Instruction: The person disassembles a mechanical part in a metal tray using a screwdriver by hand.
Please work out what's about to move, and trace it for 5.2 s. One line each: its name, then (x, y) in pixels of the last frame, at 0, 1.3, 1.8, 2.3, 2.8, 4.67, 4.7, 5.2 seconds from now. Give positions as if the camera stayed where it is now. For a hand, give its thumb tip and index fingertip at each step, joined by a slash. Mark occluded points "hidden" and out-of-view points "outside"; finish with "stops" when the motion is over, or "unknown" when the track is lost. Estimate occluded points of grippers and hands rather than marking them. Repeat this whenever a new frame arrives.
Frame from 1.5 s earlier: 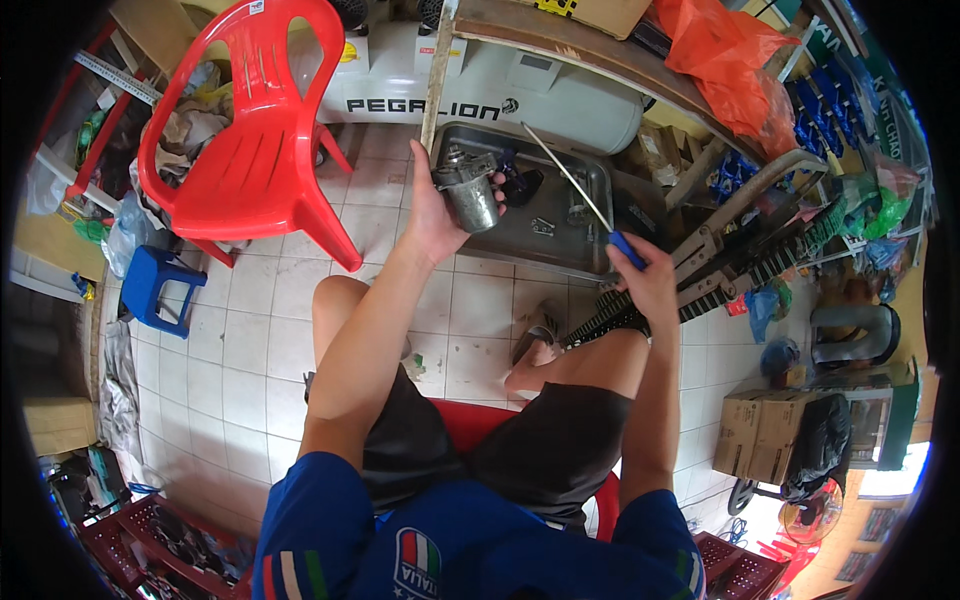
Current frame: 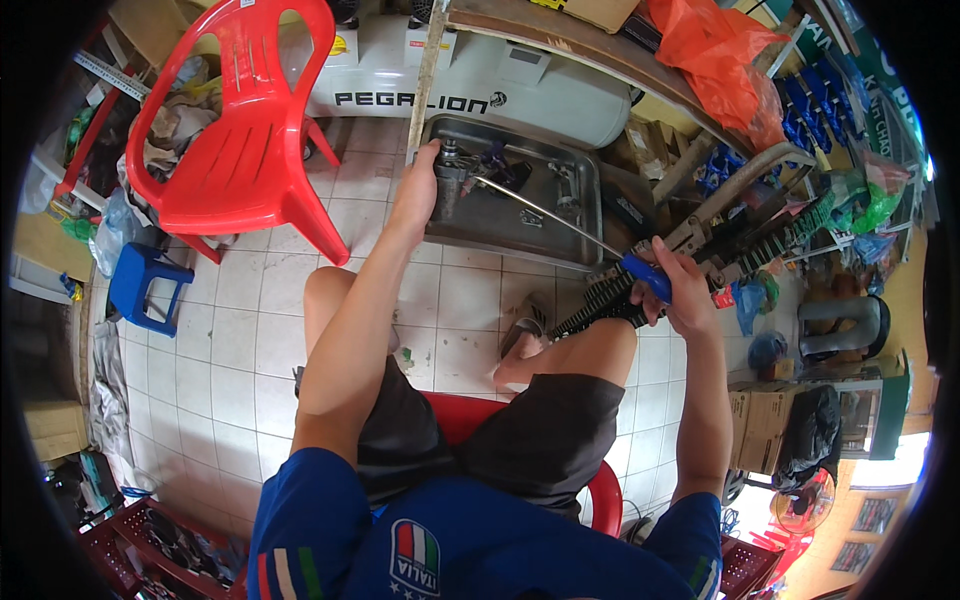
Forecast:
gray metal starter motor: (449, 180) (417, 162) (409, 167) (413, 167) (401, 161) stops
long blue-handled screwdriver: (578, 234) (550, 219) (554, 220) (560, 205) (538, 198) (543, 191) (542, 192) (535, 198)
left hand: (433, 142)/(462, 162) (384, 136)/(414, 139) (387, 138)/(423, 148) (387, 138)/(423, 148) (373, 133)/(407, 139) stops
right hand: (653, 244)/(635, 258) (632, 237)/(602, 267) (618, 263)/(626, 244) (678, 231)/(634, 215) (635, 217)/(621, 212) (644, 204)/(632, 196) (647, 203)/(631, 195) (635, 207)/(607, 214)

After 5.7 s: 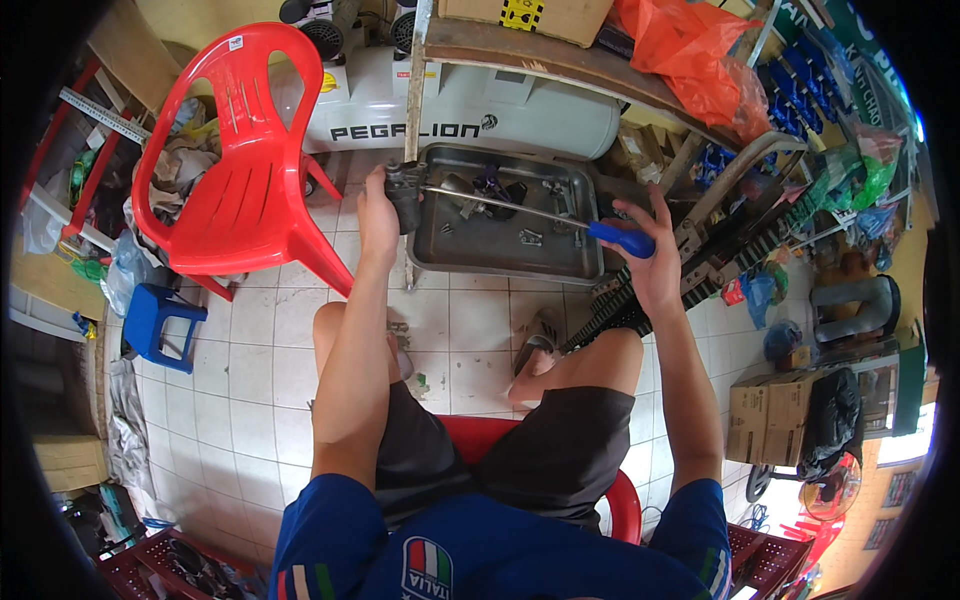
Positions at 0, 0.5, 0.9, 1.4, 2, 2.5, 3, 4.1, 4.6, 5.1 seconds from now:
gray metal starter motor: (403, 195) (408, 190) (416, 196) (420, 198) (424, 200) (419, 198) (424, 196) (422, 196) (398, 181) (411, 205)
long blue-handled screwdriver: (543, 214) (531, 227) (548, 220) (539, 235) (561, 227) (554, 232) (548, 235) (559, 223) (553, 223) (578, 217)
left hand: (377, 168)/(410, 175) (379, 166)/(411, 169) (385, 168)/(416, 173) (391, 172)/(413, 173) (394, 174)/(416, 175) (390, 174)/(416, 173) (388, 172)/(412, 171) (389, 173)/(421, 176) (421, 171)/(426, 178) (417, 172)/(415, 177)
right hand: (650, 216)/(652, 188) (626, 247)/(618, 224) (653, 228)/(652, 198) (621, 232)/(618, 230) (668, 227)/(653, 203) (645, 236)/(643, 210) (628, 233)/(613, 233) (666, 218)/(652, 198) (634, 224)/(622, 217) (646, 205)/(638, 192)

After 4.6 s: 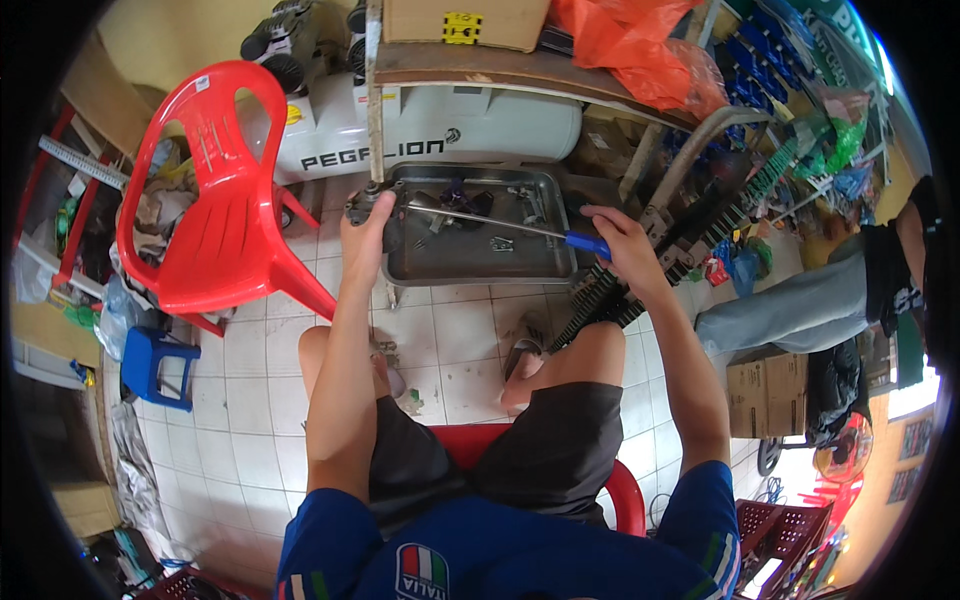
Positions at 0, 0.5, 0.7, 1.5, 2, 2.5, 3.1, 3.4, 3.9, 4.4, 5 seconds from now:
gray metal starter motor: (365, 204) (380, 226) (380, 222) (377, 217) (384, 214) (378, 222) (401, 233) (404, 234) (415, 221) (424, 224) (425, 225)
long blue-handled screwdriver: (516, 226) (531, 218) (523, 225) (517, 200) (544, 214) (532, 211) (511, 228) (511, 222) (526, 240) stops
left hand: (385, 192)/(391, 198) (381, 194)/(381, 198) (382, 191)/(383, 198) (377, 180)/(384, 187) (377, 176)/(389, 189) (362, 185)/(375, 195) (389, 194)/(399, 204) (400, 196)/(407, 205) (438, 207)/(426, 200) (423, 207)/(427, 213) (434, 210)/(424, 214)
right hand: (596, 217)/(585, 212) (604, 197)/(597, 186) (602, 200)/(582, 217) (597, 183)/(599, 154) (614, 187)/(603, 179) (564, 226)/(556, 232) (516, 256)/(530, 248) (516, 238)/(534, 234) (491, 180)/(492, 184) (479, 213)/(483, 219) (471, 224)/(488, 219)

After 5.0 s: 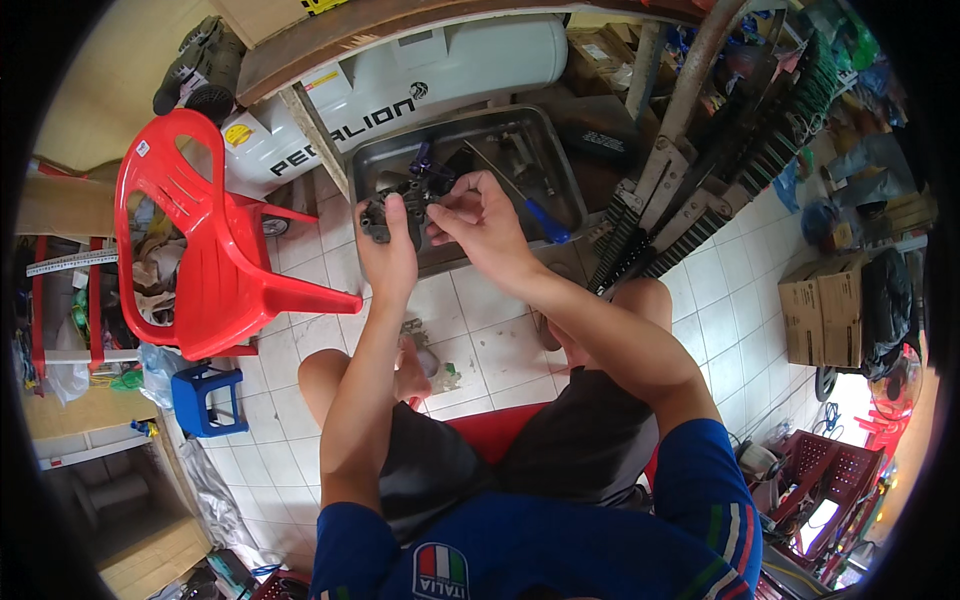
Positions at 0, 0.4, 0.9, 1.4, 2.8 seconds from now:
gray metal starter motor: (390, 216) (374, 223) (339, 225) stops
long blue-handled screwdriver: (521, 195) (521, 195) (521, 195) (521, 195) (525, 163)
small metal screw: (427, 208) (459, 158) (419, 229) (415, 241) (389, 236)
left hand: (392, 199)/(389, 201) (318, 202)/(374, 192) (282, 213)/(336, 200) (294, 209)/(354, 197) (291, 211)/(349, 204)
right hand: (433, 208)/(455, 194) (460, 171)/(463, 148) (424, 228)/(423, 223) (418, 241)/(418, 230) (553, 177)/(571, 186)

